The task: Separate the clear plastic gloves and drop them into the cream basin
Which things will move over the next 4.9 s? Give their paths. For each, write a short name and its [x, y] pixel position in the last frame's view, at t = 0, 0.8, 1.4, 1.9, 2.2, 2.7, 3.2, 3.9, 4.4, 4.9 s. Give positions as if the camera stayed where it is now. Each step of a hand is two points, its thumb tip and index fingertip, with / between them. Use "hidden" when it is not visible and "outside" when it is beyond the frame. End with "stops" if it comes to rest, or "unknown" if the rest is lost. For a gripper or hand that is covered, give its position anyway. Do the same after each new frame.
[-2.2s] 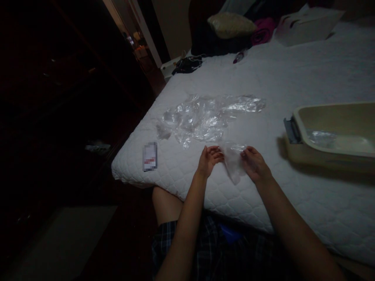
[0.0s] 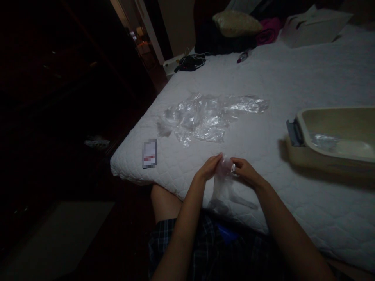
clear plastic glove: [225, 187] [235, 177] [228, 176] [236, 173] [236, 172] [237, 170] [233, 169] [231, 168] [232, 165] [232, 165]
left hand: [223, 153]/[225, 161] [221, 153]/[227, 151] [214, 158]/[220, 157] [215, 155]/[217, 156] [213, 165]/[215, 161] [215, 169]/[220, 165] [212, 185]/[219, 181] [215, 184]/[222, 180] stops
right hand: [226, 167]/[231, 170] [248, 154]/[249, 152] [239, 155]/[241, 156] [245, 148]/[247, 145] [247, 148]/[251, 142] [254, 145]/[258, 141] [228, 207]/[219, 202] [227, 197]/[221, 195] [230, 169]/[228, 163] [229, 168]/[229, 167]

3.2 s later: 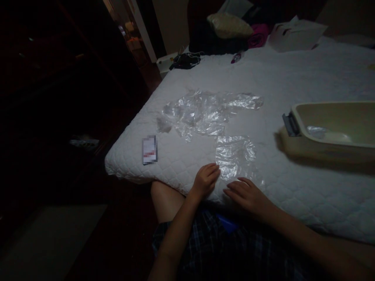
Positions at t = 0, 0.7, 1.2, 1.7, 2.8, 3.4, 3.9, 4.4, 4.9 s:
left hand: [215, 177]/[222, 173] [218, 176]/[225, 172] [219, 175]/[223, 173] [221, 176]/[224, 173] [230, 180]/[233, 176] stops
right hand: [234, 196]/[225, 192] [233, 186]/[226, 185] [234, 160]/[231, 155] [232, 160]/[231, 159] [254, 190]/[242, 186] [248, 180]/[242, 176] [240, 167]/[238, 163] [238, 168]/[233, 165] [240, 166]/[235, 163]

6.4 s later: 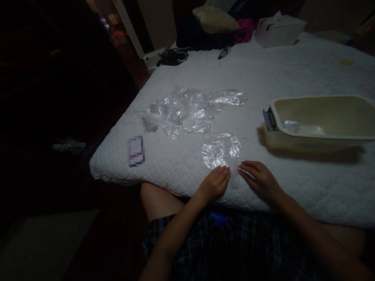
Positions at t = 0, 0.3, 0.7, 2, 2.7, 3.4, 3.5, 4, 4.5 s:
left hand: [226, 180]/[231, 176] [226, 180]/[230, 176] [225, 181]/[230, 175] [225, 181]/[228, 176] [225, 182]/[229, 176] [225, 182]/[229, 177] [225, 183]/[229, 177] [213, 177]/[217, 172] [202, 143]/[202, 146]
right hand: [243, 174]/[239, 168] [242, 171]/[236, 165] [240, 170]/[235, 165] [228, 161]/[227, 159] [228, 163]/[225, 160] [220, 158]/[218, 159] [220, 158]/[217, 159] [247, 147]/[245, 143] [242, 142]/[241, 144]

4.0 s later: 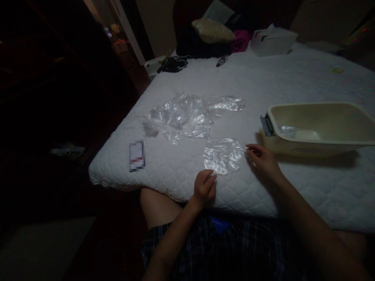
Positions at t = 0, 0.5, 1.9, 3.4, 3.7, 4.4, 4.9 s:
left hand: [213, 182]/[217, 177] [202, 147]/[202, 151] [206, 147]/[207, 147] [206, 158]/[205, 157] stops
right hand: [246, 151]/[244, 147] [241, 146]/[240, 148] [240, 148]/[240, 147] [240, 156]/[241, 159] [239, 157]/[240, 156] [240, 158]/[240, 155] [238, 153]/[238, 151]

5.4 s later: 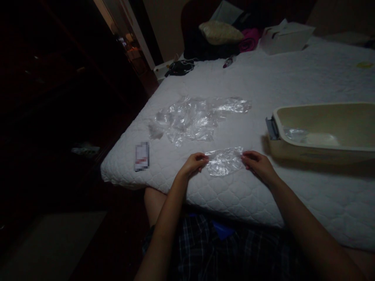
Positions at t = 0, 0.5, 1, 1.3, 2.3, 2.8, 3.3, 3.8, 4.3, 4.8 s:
clear plastic glove: [224, 162] [225, 161] [225, 162] [224, 163] [225, 168] [224, 168] [224, 170] [224, 171] [229, 173] [219, 173]
left hand: [210, 161]/[207, 159] [210, 163]/[208, 159] [210, 162]/[208, 159] [209, 162]/[207, 161] [206, 166]/[208, 162] [208, 168]/[208, 166] [208, 168]/[206, 166] [207, 174]/[207, 164] [211, 183]/[220, 177] [207, 187]/[215, 175]
right hand: [241, 157]/[242, 155] [241, 159]/[242, 156] [240, 158]/[241, 158] [240, 160]/[241, 158] [243, 164]/[241, 163] [243, 165]/[241, 163] [242, 167]/[240, 166] [244, 169]/[240, 168] [248, 163]/[243, 150] [220, 188]/[220, 168]

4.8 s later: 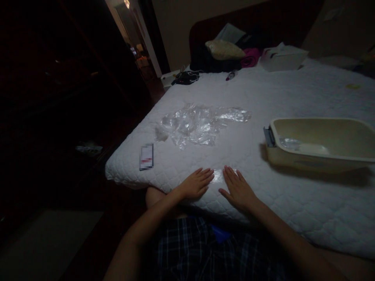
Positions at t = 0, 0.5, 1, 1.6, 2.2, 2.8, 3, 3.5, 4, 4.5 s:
clear plastic glove: [220, 176] [226, 169] [228, 171] [228, 173] [228, 171] [229, 163] [229, 163] [229, 162] [227, 162] [225, 163]
left hand: [207, 188]/[216, 177] [212, 191]/[214, 174] [225, 189]/[226, 180] [223, 176]/[226, 172] [223, 173]/[224, 170] [223, 169]/[223, 171] [223, 166]/[222, 171] [224, 163]/[221, 169] [222, 161]/[221, 168] [218, 168]/[224, 161]
right hand: [220, 190]/[221, 171] [258, 164]/[253, 161] [238, 176]/[231, 173] [235, 176]/[231, 173] [235, 178]/[231, 170] [234, 171]/[233, 173] [234, 168]/[233, 172] [235, 165]/[237, 162] [234, 171]/[228, 165] [234, 173]/[228, 164]

